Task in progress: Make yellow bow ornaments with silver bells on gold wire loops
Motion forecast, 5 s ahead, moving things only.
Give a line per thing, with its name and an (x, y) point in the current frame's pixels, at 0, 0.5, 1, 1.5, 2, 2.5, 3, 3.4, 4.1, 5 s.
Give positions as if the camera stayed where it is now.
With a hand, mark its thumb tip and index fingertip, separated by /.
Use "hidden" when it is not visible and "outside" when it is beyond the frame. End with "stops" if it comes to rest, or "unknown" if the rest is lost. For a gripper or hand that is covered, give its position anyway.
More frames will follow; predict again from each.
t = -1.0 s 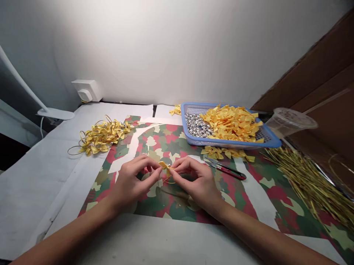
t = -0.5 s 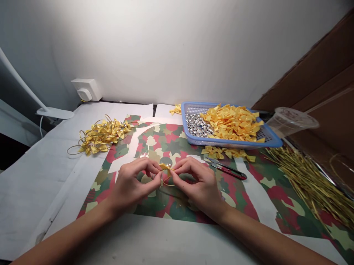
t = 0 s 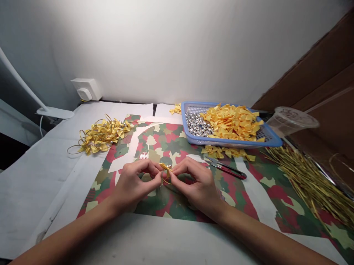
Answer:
red and black thread snips: (226, 169) (226, 169) (222, 172) (184, 173) (183, 179) (177, 175) (177, 174) (179, 174) (178, 174) (174, 170)
right hand: (171, 172)/(176, 183) (190, 163)/(192, 165) (218, 175)/(224, 176) (186, 173)/(183, 177) (183, 181)/(177, 174) (183, 179)/(173, 172) (182, 178)/(176, 172) (184, 176)/(179, 171) (182, 176)/(178, 171) (187, 179)/(174, 170)

